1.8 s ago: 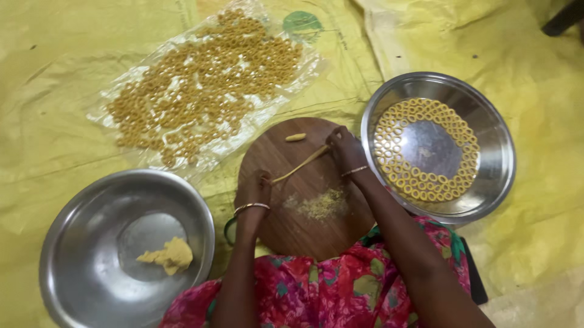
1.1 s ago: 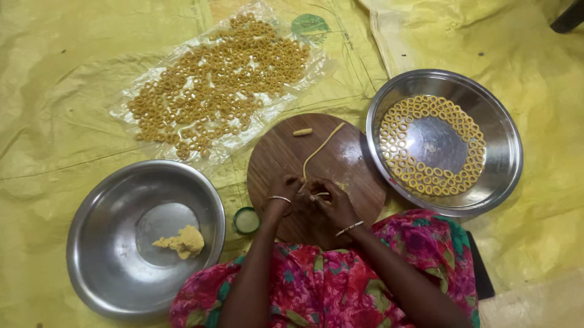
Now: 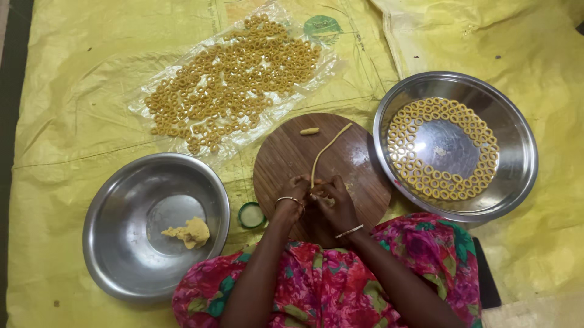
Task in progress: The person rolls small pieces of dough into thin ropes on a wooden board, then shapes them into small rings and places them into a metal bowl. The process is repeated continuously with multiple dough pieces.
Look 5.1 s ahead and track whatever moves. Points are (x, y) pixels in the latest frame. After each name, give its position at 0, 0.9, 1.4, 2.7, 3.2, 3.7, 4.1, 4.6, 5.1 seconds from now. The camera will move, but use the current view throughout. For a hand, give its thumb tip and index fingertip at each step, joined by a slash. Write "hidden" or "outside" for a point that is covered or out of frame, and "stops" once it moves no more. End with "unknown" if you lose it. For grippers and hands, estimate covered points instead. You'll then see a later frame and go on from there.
thin dough rope: (325, 149) (328, 151) (329, 151) (331, 150) (332, 149) (335, 149) (335, 154) stops
small dough ring: hidden hidden hidden hidden hidden hidden (304, 174) (318, 181) (319, 184)
left hand: (308, 178)/(310, 177) (311, 177)/(310, 176) (315, 179)/(312, 176) (316, 181)/(316, 178) (314, 184)/(314, 177) (310, 182)/(308, 173) (302, 170)/(298, 166) (312, 179)/(311, 177) (313, 178)/(313, 175)
right hand: (316, 198)/(316, 191) (326, 181)/(324, 178) (327, 180)/(323, 176) (327, 179)/(323, 172) (321, 186)/(319, 172) (321, 184)/(319, 177) (323, 186)/(318, 177) (322, 181)/(320, 177) (327, 181)/(322, 178)

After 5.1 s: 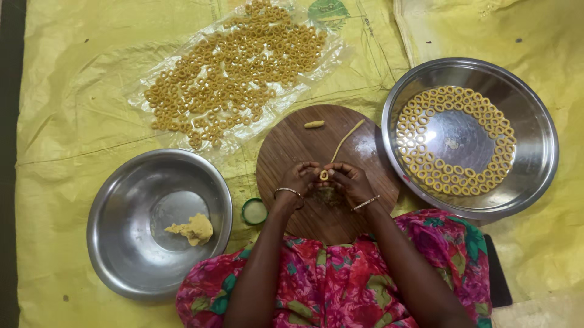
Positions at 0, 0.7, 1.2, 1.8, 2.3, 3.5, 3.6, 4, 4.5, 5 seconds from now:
small dough ring: (324, 175) (323, 176) (322, 177) (322, 170) (322, 169) (325, 169) (324, 170) (303, 169) (299, 170) hidden
left hand: (318, 168)/(318, 165) (317, 172)/(316, 165) (319, 173)/(317, 163) (315, 169)/(311, 161) (315, 168)/(312, 160) (316, 170)/(313, 162) (317, 171)/(314, 163) (297, 169)/(297, 165) (293, 163)/(293, 159) (315, 170)/(313, 167)
right hand: (331, 171)/(326, 168) (330, 172)/(328, 168) (329, 172)/(327, 166) (329, 171)/(325, 170) (331, 170)/(327, 170) (332, 169)/(327, 168) (332, 169)/(326, 168) (324, 183)/(319, 174) (324, 177)/(320, 169) (321, 187)/(321, 182)

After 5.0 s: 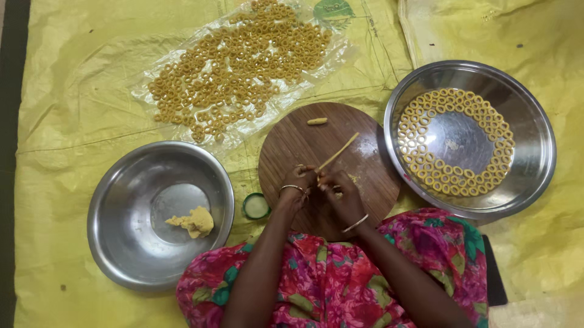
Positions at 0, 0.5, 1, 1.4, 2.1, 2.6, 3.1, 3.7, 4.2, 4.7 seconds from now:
small dough ring: hidden hidden hidden hidden hidden (315, 167) (325, 173) stops
right hand: (323, 187)/(323, 182) (333, 172)/(332, 169) (331, 174)/(330, 172) (331, 174)/(328, 172) (329, 178)/(329, 172) (330, 179)/(328, 172) (331, 172)/(331, 168) stops

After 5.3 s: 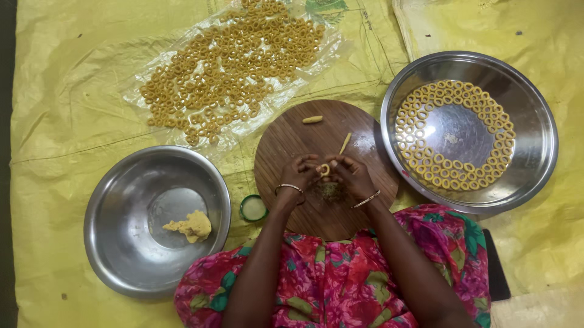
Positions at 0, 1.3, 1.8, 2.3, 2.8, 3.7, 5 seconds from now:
thin dough rope: (342, 150) (342, 150) (342, 150) (338, 155) (335, 147) (330, 158) (323, 158)
small dough ring: (324, 169) (323, 164) (297, 153) (286, 155) stops
left hand: (319, 169)/(316, 159) (318, 165)/(314, 157) (295, 155)/(293, 153) (285, 157)/(284, 150) (307, 159)/(313, 165) (315, 163)/(317, 161) (314, 163)/(315, 160)
right hand: (333, 164)/(327, 159) (330, 166)/(326, 162) (328, 172)/(326, 166) (319, 185)/(313, 176) (319, 172)/(317, 166) (330, 168)/(325, 164) (330, 173)/(327, 166)

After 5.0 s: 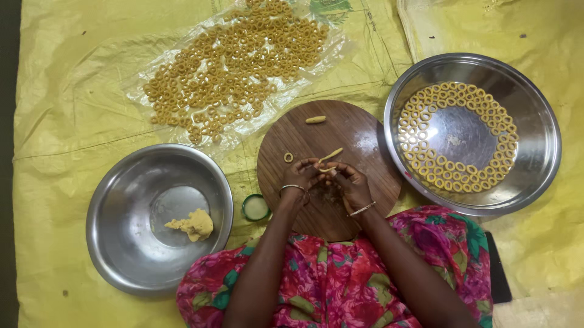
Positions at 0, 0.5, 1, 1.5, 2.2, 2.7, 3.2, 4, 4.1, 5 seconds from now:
thin dough rope: (325, 159) (331, 161) (334, 159) (337, 156) (350, 163) hidden hidden (335, 165) stops
small dough ring: hidden hidden hidden hidden (319, 163) (327, 168) stops
left hand: (316, 163)/(317, 160) (319, 164)/(321, 163) (322, 168)/(322, 165) (325, 171)/(320, 167) (315, 159)/(313, 156) (322, 164)/(317, 155) (326, 168)/(321, 155) (321, 169)/(319, 159) stops
right hand: (332, 173)/(328, 166) (332, 169)/(330, 165) (332, 170)/(328, 167) (330, 171)/(327, 165) (348, 163)/(348, 157) (333, 168)/(333, 161) stops

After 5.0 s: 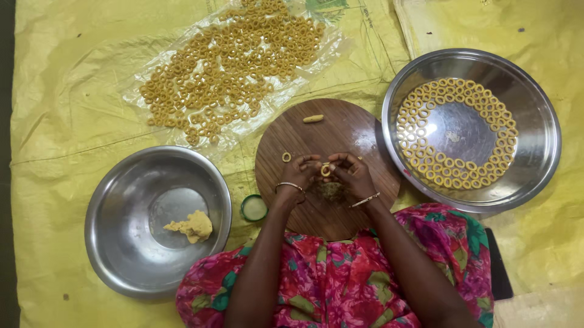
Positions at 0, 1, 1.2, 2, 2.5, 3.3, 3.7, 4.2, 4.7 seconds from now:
small dough ring: (326, 170) (327, 170) (328, 168) (314, 167) (314, 166) (316, 167) (320, 176) (395, 148) (431, 165)
wide steel bowl of dough rings: (472, 130) (472, 130) (472, 130) (465, 129) (458, 128) (456, 130) (463, 134) stops
left hand: (318, 164)/(318, 158) (322, 167)/(318, 155) (319, 165)/(316, 156) (310, 166)/(310, 159) (311, 166)/(310, 160) (311, 168)/(311, 162) (315, 176)/(316, 172) stops
right hand: (332, 167)/(331, 159) (332, 166)/(331, 159) (333, 165)/(332, 158) (388, 170)/(392, 159) (376, 144)/(382, 145) (376, 146)/(382, 140) (330, 177)/(327, 171) (388, 150)/(385, 141) (430, 165)/(435, 165)

